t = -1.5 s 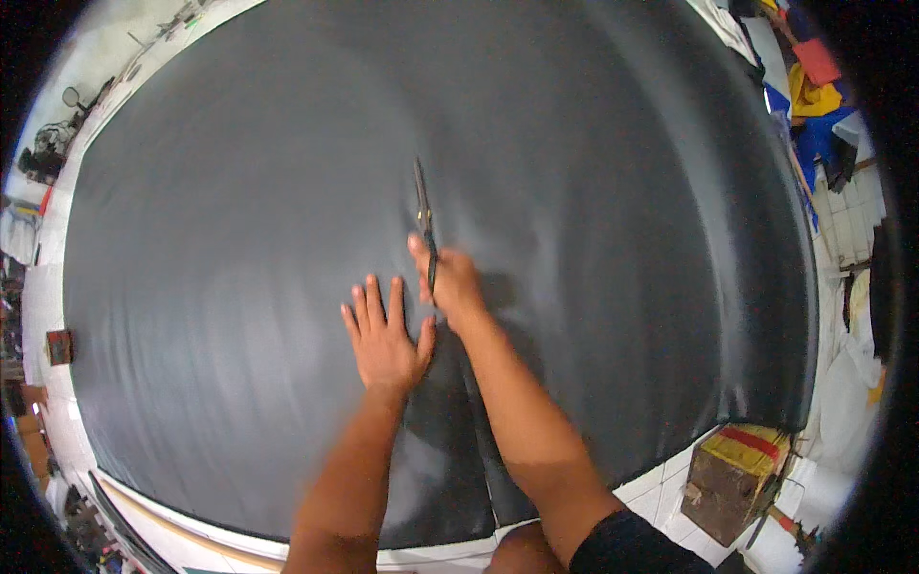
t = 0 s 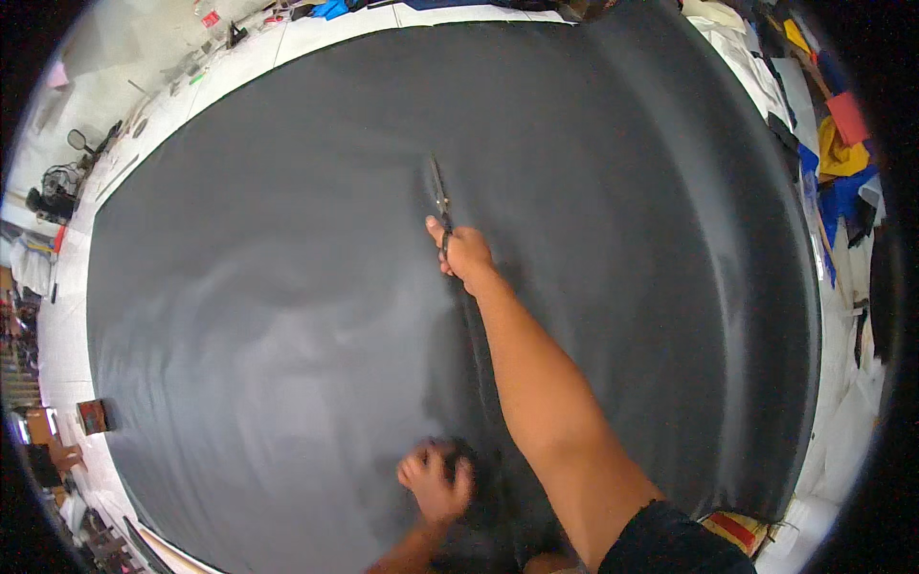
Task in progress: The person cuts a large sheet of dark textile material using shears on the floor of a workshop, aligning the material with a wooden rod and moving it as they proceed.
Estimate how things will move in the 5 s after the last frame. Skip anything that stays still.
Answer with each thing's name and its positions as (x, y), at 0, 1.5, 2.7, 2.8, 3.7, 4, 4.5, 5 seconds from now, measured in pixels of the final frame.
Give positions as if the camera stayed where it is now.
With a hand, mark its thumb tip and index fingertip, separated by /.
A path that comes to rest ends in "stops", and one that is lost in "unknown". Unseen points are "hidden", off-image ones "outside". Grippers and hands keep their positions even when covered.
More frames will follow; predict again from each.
black-handled shears: (442, 210) (396, 56) (632, 349) (636, 414) (618, 500) (623, 567) outside hidden
large dark textile sheet on a roll: (589, 273) (589, 273) (589, 273) (589, 273) (589, 273) (589, 273) (589, 273) (667, 386)
left hand: (468, 463)/(442, 445) (414, 266)/(382, 235) (433, 246)/(399, 218) (434, 243)/(399, 216) outside/(317, 558) outside outside outside
right hand: (424, 222)/(443, 252) (397, 91)/(412, 114) (585, 338)/(608, 327) (591, 399)/(618, 388) (579, 486)/(593, 475) (598, 573)/(609, 571) (588, 573)/(593, 565) (636, 512)/(645, 494)

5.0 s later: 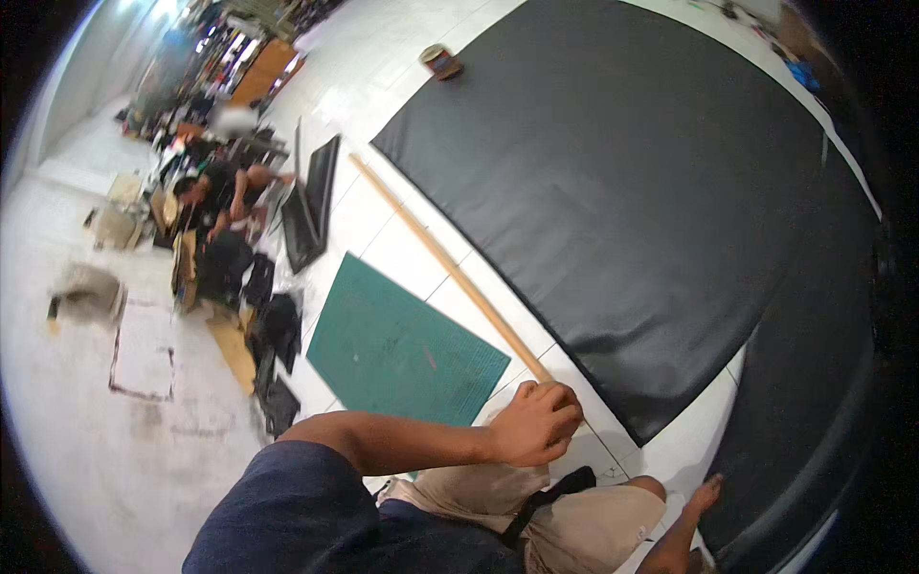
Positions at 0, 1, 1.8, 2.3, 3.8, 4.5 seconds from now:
large dark textile sheet on a roll: (804, 395) hidden hidden hidden outside outside

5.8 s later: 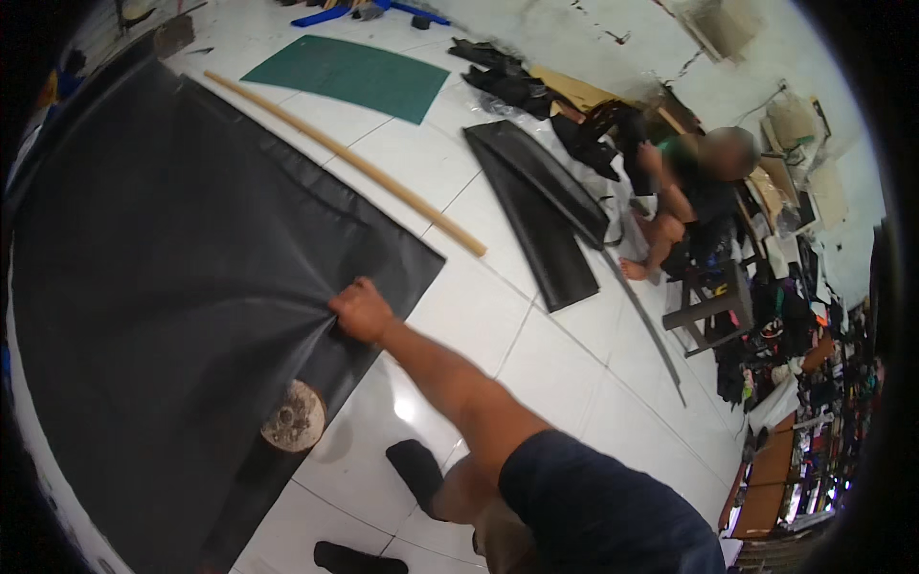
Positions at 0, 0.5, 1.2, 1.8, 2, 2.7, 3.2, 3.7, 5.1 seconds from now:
large dark textile sheet on a roll: (179, 273) (149, 303) (125, 343) (148, 335) (173, 315) (178, 294) (208, 276) (221, 276) (235, 292)
rusty red can weight: (292, 416) (292, 416) (292, 416) (286, 425) (319, 454) (357, 478) stops
left hand: (203, 560)/(210, 558) (192, 516)/(208, 525) (188, 523)/(186, 523) (206, 508)/(214, 504) (212, 511)/(215, 510) (215, 518)/(212, 519) (207, 517)/(217, 521) (220, 533)/(225, 537) (226, 540)/(227, 542)
right hand: (349, 317)/(342, 308) (338, 295)/(334, 285) (328, 346)/(316, 318) (303, 436)/(289, 418) (328, 464)/(312, 446) (352, 328)/(367, 308) (416, 234)/(417, 253) (430, 259)/(438, 264) (442, 257)/(446, 258)

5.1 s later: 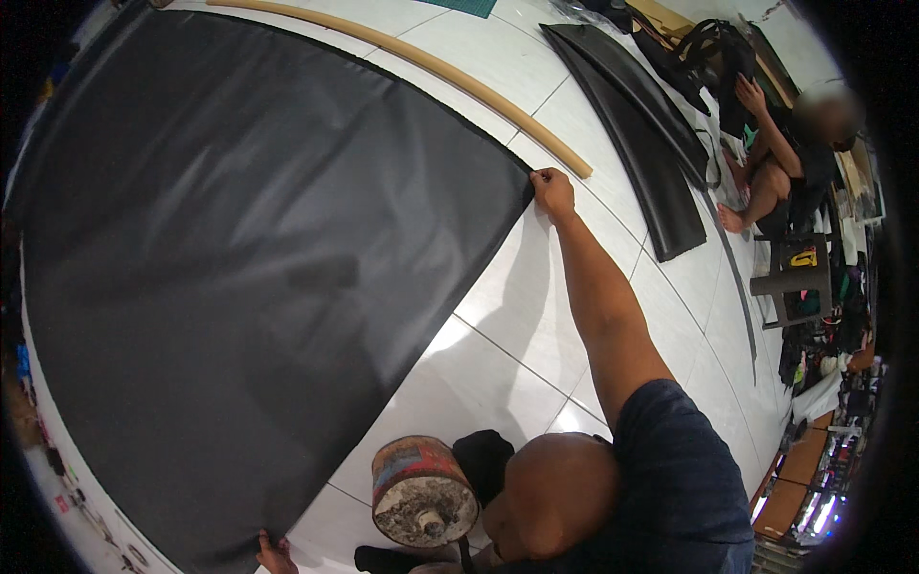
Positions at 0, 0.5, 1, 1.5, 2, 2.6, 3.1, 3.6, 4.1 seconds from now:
large dark textile sheet on a roll: (244, 237) (242, 233) (243, 240) (254, 252) (251, 291) (236, 349) (164, 414) (149, 422) (161, 402)
left hand: (262, 533)/(264, 532) (265, 530)/(266, 538) (259, 533)/(264, 532) (260, 534)/(267, 537) (261, 532)/(269, 535) (268, 522)/(276, 527) (240, 543)/(251, 544) (244, 556)/(253, 569) (280, 527)/(257, 521)
right hand: (533, 173)/(536, 175) (515, 168)/(533, 175) (516, 170)/(529, 178) (517, 167)/(531, 175) (519, 163)/(539, 164) (415, 372)/(399, 364) (425, 348)/(412, 338) (422, 346)/(408, 336) (421, 358)/(403, 351)

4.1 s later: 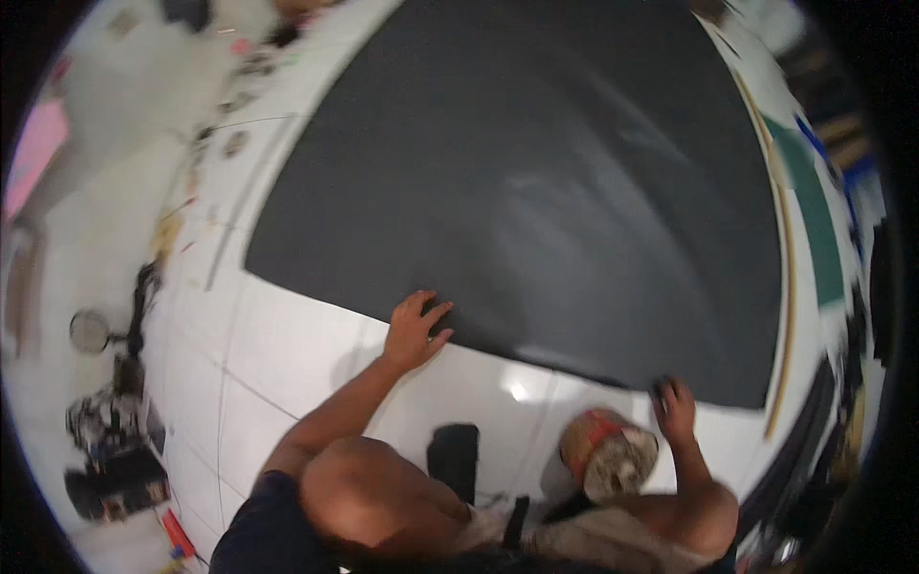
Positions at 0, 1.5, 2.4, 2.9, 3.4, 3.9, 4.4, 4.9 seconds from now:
large dark textile sheet on a roll: (538, 179) (671, 207) (593, 128) (588, 202) (603, 201) (612, 209) (590, 18) (590, 18)
rusty red can weight: (609, 455) (609, 455) (595, 451) (617, 433) (648, 346) (652, 347) (640, 333) (640, 333)
left hand: (433, 329)/(432, 303) (440, 340)/(469, 324) (466, 352)/(484, 331) (468, 347)/(489, 327) (458, 348)/(480, 327) (437, 358)/(463, 336) (787, 421)/(769, 408) (659, 270)/(593, 250)
right hand: (656, 396)/(659, 382) (741, 375)/(752, 375) (595, 490)/(607, 469) (625, 440)/(640, 436) (641, 354)/(658, 354) (624, 359)/(642, 359) outside/(678, 573) unknown

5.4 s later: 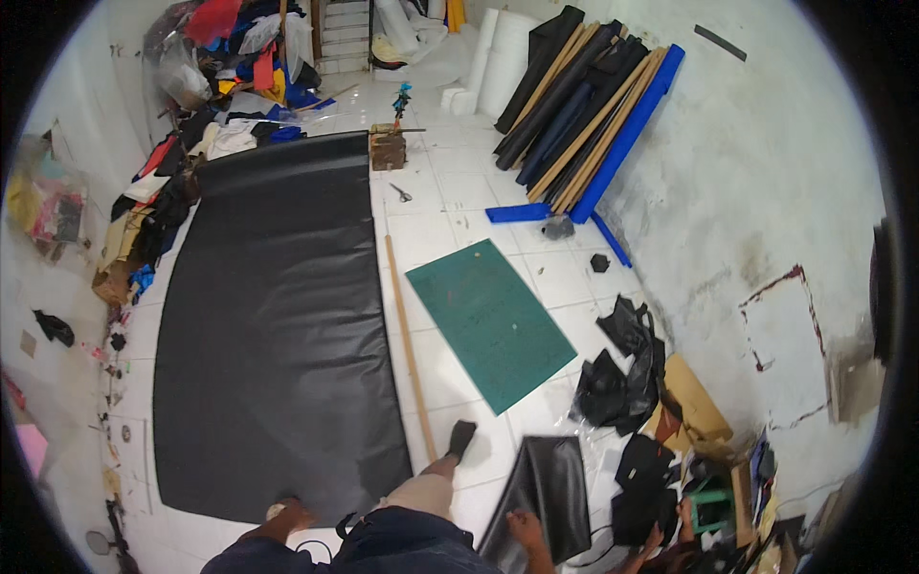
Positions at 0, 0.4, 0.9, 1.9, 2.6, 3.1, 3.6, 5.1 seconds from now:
large dark textile sheet on a roll: (276, 323) (276, 323) (276, 323) (276, 323) (276, 323) (350, 280) (347, 270) (332, 266)
long wooden rod: (409, 349) (409, 349) (409, 349) (409, 349) (409, 349) (409, 349) (409, 349) (373, 290)
left hand: (309, 518)/(308, 517) (445, 319)/(439, 321) (418, 351)/(409, 360) (444, 173)/(439, 185) (451, 291)/(453, 300) (391, 306)/(388, 320) (393, 309)/(389, 324) (373, 281)/(376, 293)
right hand: (509, 515)/(515, 518) (581, 464)/(582, 469) (632, 338)/(630, 340) (444, 143)/(444, 145) (391, 195)/(387, 195) (391, 212)/(387, 213) (393, 210)/(391, 209) (382, 218)/(366, 223)

